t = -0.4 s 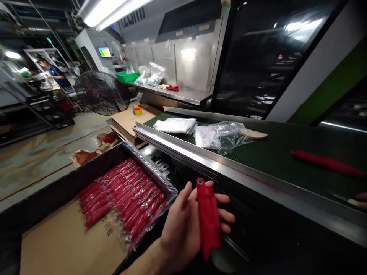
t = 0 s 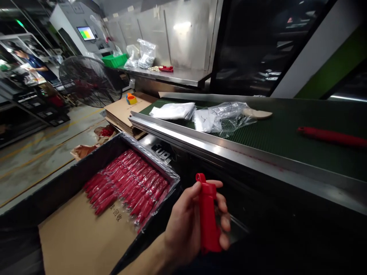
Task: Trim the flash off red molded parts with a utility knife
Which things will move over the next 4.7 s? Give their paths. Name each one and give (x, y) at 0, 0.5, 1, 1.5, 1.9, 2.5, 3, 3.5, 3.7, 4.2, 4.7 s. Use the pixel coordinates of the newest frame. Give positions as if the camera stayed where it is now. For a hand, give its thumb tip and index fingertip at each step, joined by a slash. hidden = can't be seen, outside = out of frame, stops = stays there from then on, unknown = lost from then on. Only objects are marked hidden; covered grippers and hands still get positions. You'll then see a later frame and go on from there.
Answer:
red molded plastic part: (209, 214) (215, 224) (223, 218) (219, 210) (237, 215) (240, 216) (252, 251) (234, 264) (230, 263) (230, 271) (228, 273)
cream-handled utility knife: hidden hidden hidden outside outside (317, 273) (322, 249) (278, 220) (264, 218) (258, 224) (256, 228)
left hand: (198, 182)/(222, 186) (213, 203)/(229, 193) (222, 203)/(223, 190) (213, 195)/(217, 191) (225, 212)/(224, 192) (229, 214)/(222, 196) (249, 250)/(246, 233) (260, 245)/(250, 227) (254, 239)/(247, 227) (249, 238)/(247, 230) (241, 233)/(247, 234)

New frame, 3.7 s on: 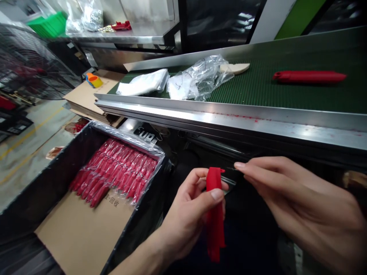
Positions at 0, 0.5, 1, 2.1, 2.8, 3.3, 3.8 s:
red molded plastic part: (215, 214) (213, 220) (212, 223) (205, 209) (206, 222) (201, 223) (196, 228)
cream-handled utility knife: (236, 170) (231, 177) (229, 181) (242, 183) (258, 183) (252, 183) (229, 187)
left hand: (225, 190)/(220, 182) (219, 191)/(219, 185) (213, 188)/(220, 188) (224, 191)/(214, 179) (232, 210)/(220, 195) (225, 215)/(217, 201) (210, 212)/(216, 202)
right hand: (255, 187)/(236, 171) (254, 190)/(231, 176) (251, 194)/(229, 179) (263, 202)/(239, 185) (255, 196)/(232, 181) (254, 189)/(234, 174) (250, 209)/(227, 194)

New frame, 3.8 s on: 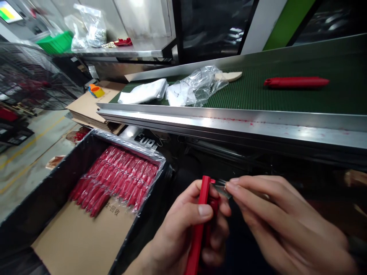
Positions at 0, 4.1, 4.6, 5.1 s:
red molded plastic part: (199, 225) (274, 83) (260, 94) (260, 94)
red molded plastic part: (296, 82) (296, 82) (296, 82) (304, 34)
left hand: (211, 209)/(217, 200) (283, 90)/(280, 80) unknown

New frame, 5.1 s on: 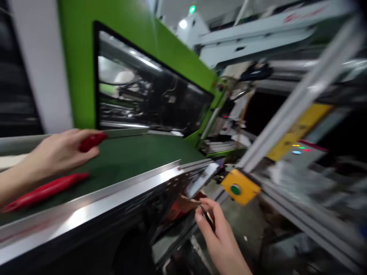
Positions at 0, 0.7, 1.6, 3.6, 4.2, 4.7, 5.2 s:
red molded plastic part: (91, 142) outside outside outside hidden hidden hidden
cream-handled utility knife: (208, 218) outside outside hidden outside outside outside
right hand: (202, 214)/(201, 202) outside unknown

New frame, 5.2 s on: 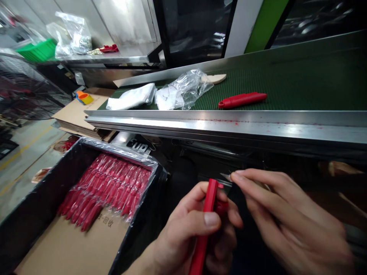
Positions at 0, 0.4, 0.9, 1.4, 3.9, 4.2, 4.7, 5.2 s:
red molded plastic part: (205, 227) (204, 229) (206, 232) (212, 241) (171, 181) (174, 177) (197, 158) (198, 161)
cream-handled utility knife: (244, 180) (243, 189) (243, 189) (242, 184) hidden hidden (297, 98) (297, 98)
left hand: (216, 217)/(223, 199) (212, 209)/(222, 200) (212, 212)/(224, 206) (210, 202)/(238, 225) (165, 160)/(171, 155) (168, 156)/(172, 152) (172, 158)/(177, 149) (172, 164)/(178, 159)
right hand: (255, 197)/(235, 184) (252, 204)/(231, 195) (252, 207)/(231, 197) (257, 201)/(246, 187) unknown

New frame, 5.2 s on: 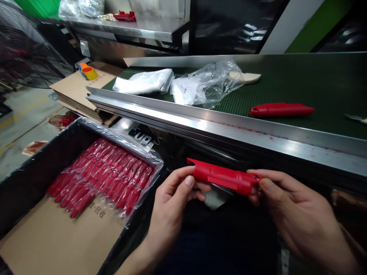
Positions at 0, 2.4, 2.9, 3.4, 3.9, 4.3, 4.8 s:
red molded plastic part: (224, 177) hidden (193, 179) (210, 185) (204, 206) (203, 194) (227, 205)
small clear plastic bag: hidden (222, 92) (217, 165) (228, 184) (222, 197) (220, 199) (228, 210)
right hand: (259, 184)/(249, 173) (235, 89)/(234, 90) (228, 182)/(232, 168) (240, 185)/(228, 181) (223, 205)/(226, 208) (231, 199)/(234, 202) (226, 227)/(218, 212)

